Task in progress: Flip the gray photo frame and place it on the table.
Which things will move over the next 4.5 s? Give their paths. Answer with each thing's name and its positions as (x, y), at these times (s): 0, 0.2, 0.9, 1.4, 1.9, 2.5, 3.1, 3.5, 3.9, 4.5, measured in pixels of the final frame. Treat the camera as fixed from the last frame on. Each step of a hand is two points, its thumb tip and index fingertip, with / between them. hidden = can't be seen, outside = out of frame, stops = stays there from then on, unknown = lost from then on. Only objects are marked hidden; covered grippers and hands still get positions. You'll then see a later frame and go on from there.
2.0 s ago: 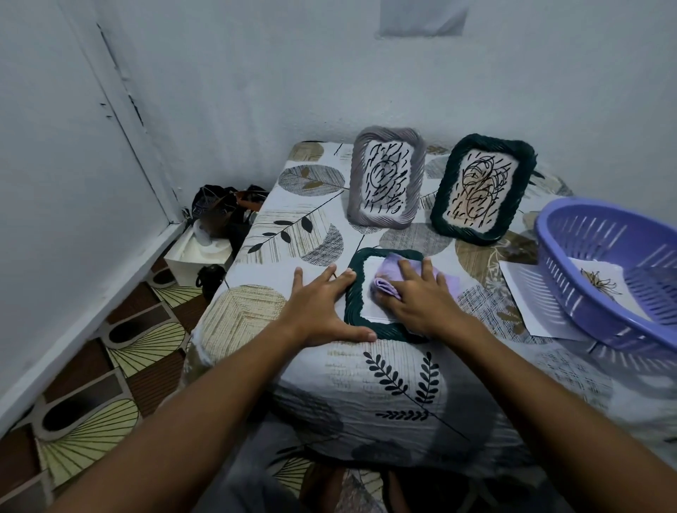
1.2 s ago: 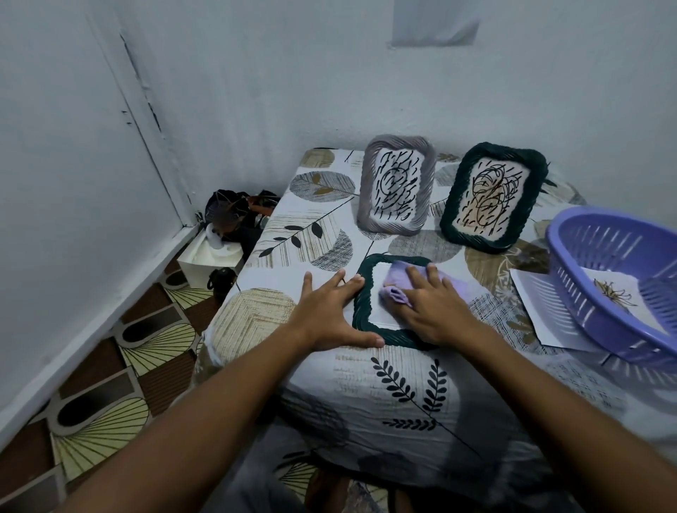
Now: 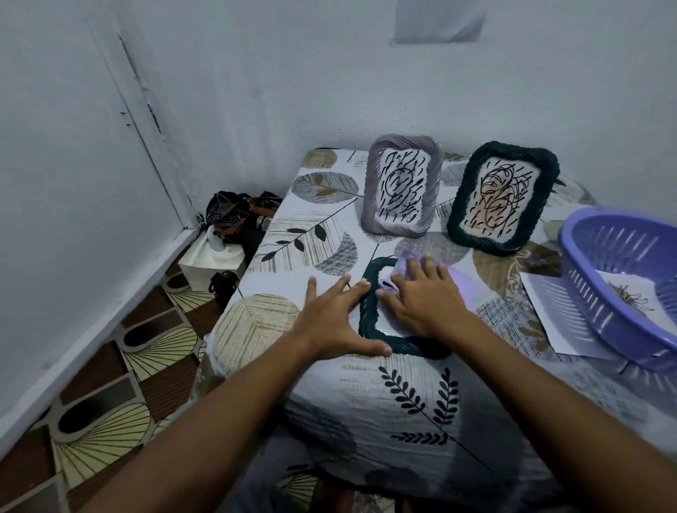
purple towel: (434, 274) (415, 305) (433, 284) (442, 283) (445, 284) (445, 285) (444, 285) (441, 291) (438, 295) (452, 291)
right hand: (377, 291)/(390, 273) (397, 273)/(396, 275) (394, 314)/(380, 293) (386, 304)/(385, 291) (391, 311)/(376, 289) (390, 305)/(376, 289) (383, 313)/(380, 287) (382, 326)/(374, 296) (386, 340)/(375, 306) (415, 321)/(396, 305)

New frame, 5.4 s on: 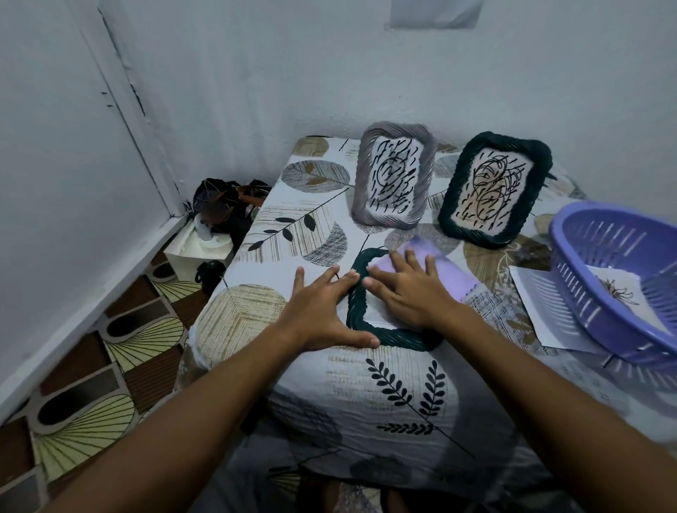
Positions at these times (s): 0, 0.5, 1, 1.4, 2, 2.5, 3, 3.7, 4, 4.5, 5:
purple towel: (432, 269) (430, 271) (429, 287) (428, 275) (431, 273) (422, 272) (346, 275) (270, 292) (273, 295) stops
green photo frame with gray rose picture: (392, 299) (393, 300) (391, 300) (393, 300) (397, 301) (401, 331) (401, 331) (401, 331) (401, 331) (403, 299) (407, 264)
left hand: (380, 341)/(359, 269) (379, 342)/(358, 269) (379, 342)/(358, 268) (378, 341)/(358, 269) (380, 341)/(358, 269) (379, 238)/(378, 230) (321, 254)/(304, 233) (257, 303)/(256, 255) (277, 281)/(266, 236) (391, 290)/(373, 275) (350, 257)/(346, 237)
right hand: (365, 282)/(365, 265) (372, 291)/(364, 272) (385, 329)/(392, 280) (379, 302)/(389, 265) (406, 280)/(400, 296) (447, 224)/(414, 236) (375, 272)/(391, 199) (288, 303)/(300, 262) (320, 275)/(333, 257) (432, 293)/(425, 286) (437, 279)/(446, 242)

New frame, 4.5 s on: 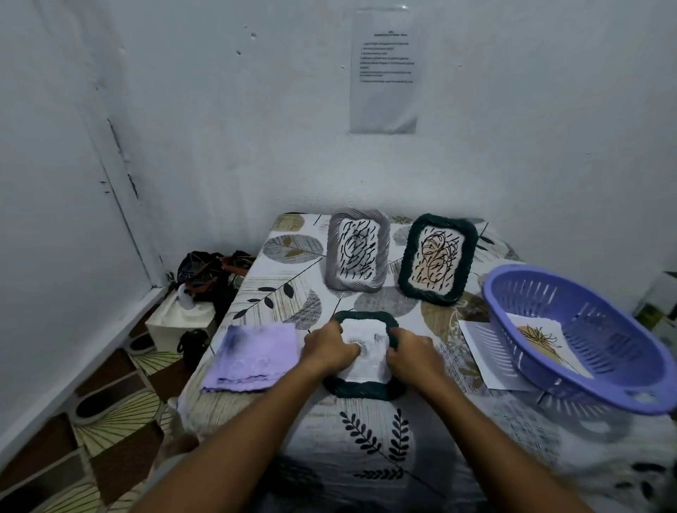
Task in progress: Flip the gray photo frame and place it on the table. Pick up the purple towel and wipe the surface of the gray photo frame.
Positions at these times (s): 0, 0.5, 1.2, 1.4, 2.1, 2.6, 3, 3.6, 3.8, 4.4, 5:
green photo frame with gray rose picture: (365, 354) (365, 325) (288, 250) (272, 242) (282, 248) (283, 253) stops
gray photo frame: (358, 250) (358, 250) (358, 250) (358, 250) (358, 250) (358, 250) (358, 250) (358, 250) (358, 250) (362, 254) (365, 287)
left hand: (360, 347)/(344, 335) (324, 321)/(319, 304) (256, 232)/(274, 234) (245, 229)/(259, 227) (254, 240)/(268, 242) (258, 246)/(270, 245) (252, 260)/(259, 260) (292, 258)/(293, 256) (328, 248)/(324, 245) (340, 241)/(340, 244) (330, 270)/(331, 270)
right hand: (394, 348)/(389, 342) (396, 336)/(402, 303) (329, 264)/(330, 235) (317, 283)/(312, 262) (313, 293)/(315, 274) (310, 294)/(316, 277) (311, 294)/(312, 277) (376, 282)/(379, 269) (380, 271)/(385, 259) (384, 270)/(383, 261) (393, 304)/(394, 293)

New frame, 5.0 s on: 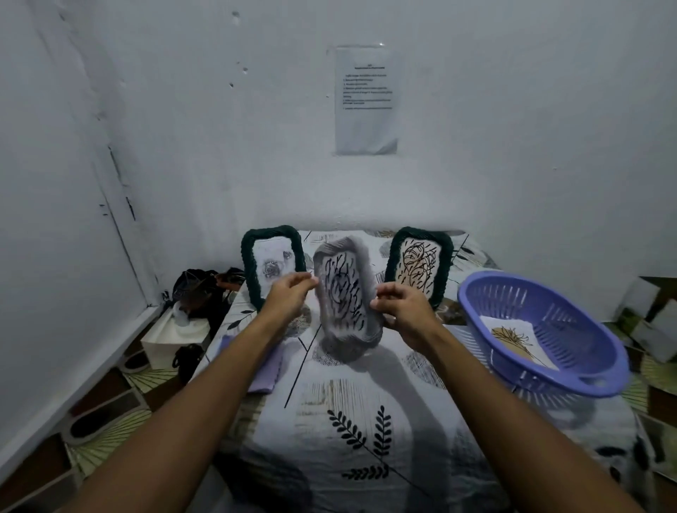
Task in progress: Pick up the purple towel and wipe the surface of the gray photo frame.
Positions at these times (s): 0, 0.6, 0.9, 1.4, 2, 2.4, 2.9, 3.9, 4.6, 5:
gray photo frame: (347, 293) (351, 311) (353, 336) (354, 361) stops
brown cardboard frame backing: hidden (362, 312) (352, 335) (354, 359) stops
left hand: (315, 278)/(317, 279) (332, 292)/(330, 288) (314, 318)/(314, 311) (316, 346)/(319, 342) (328, 328)/(322, 337) (331, 323)/(322, 333) (325, 327)/(323, 330) (355, 385)/(323, 367) (325, 391)/(309, 379) (320, 389)/(312, 374)
right hand: (373, 307)/(373, 297) (367, 271)/(366, 274) (391, 309)/(388, 305) (392, 351)/(386, 349) (377, 330)/(380, 330) (372, 325)/(376, 332) (377, 325)/(377, 331) (359, 380)/(386, 362) (381, 389)/(394, 391) (378, 394)/(390, 397)

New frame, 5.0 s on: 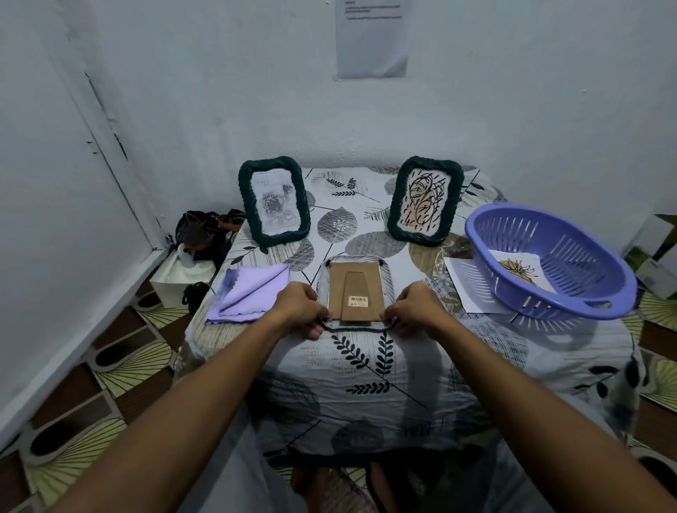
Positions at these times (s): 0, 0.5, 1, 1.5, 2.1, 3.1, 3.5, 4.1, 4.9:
gray photo frame: (355, 293) (355, 293) (354, 293) (348, 289) (347, 288) (350, 313) (350, 313) (353, 291) (347, 291)
brown cardboard frame backing: (355, 291) (354, 292) (354, 289) (346, 283) (345, 283) (351, 267) (371, 259) (418, 279) (412, 285)
left hand: (324, 317)/(316, 303) (321, 306)/(316, 307) (321, 255)/(322, 271) (319, 253)/(319, 268) (323, 253)/(328, 271) (336, 277)/(339, 267) (354, 270)/(354, 259) (393, 315)/(393, 269) (386, 321)/(389, 283)
right hand: (381, 321)/(392, 324) (391, 303)/(395, 311) (393, 271)/(392, 284) (385, 267)/(381, 277) (366, 278)/(360, 278) (363, 270)/(360, 264) (376, 265)/(385, 246) (425, 278)/(438, 249) (413, 288)/(430, 283)

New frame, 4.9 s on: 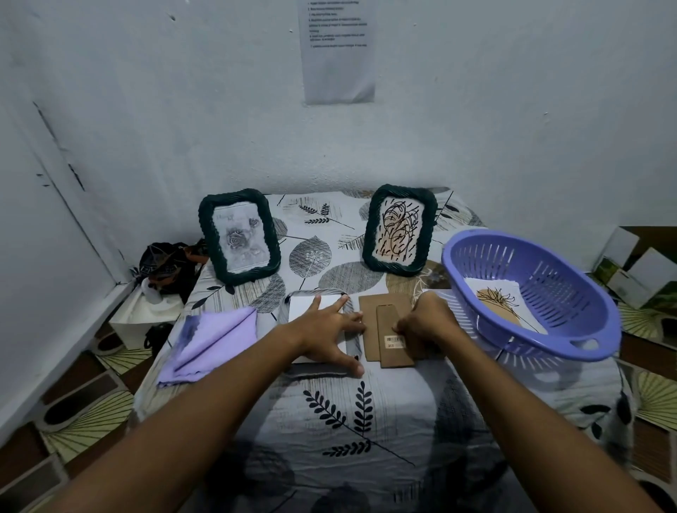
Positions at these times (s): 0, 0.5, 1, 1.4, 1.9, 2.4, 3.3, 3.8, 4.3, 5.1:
white paper insert: (313, 323) (313, 323) (313, 323) (312, 327) (315, 324) (322, 326) (414, 285) (464, 310) (470, 323) (470, 323)
left hand: (363, 369)/(366, 322) (357, 349)/(349, 296) (312, 352)/(292, 325) (313, 356)/(291, 332) (305, 354)/(291, 326) (306, 354)/(299, 322) (383, 295)/(381, 277) (437, 316)/(436, 303) (445, 276)/(440, 288) (468, 277)/(454, 289)
right hand: (392, 327)/(409, 321) (376, 304)/(377, 300) (351, 320)/(343, 318) (334, 326)/(342, 321) (342, 317)/(348, 317) (351, 313)/(353, 313) (458, 295)/(464, 276) (476, 283)/(473, 276) (479, 277)/(482, 280) (520, 315)/(534, 296)

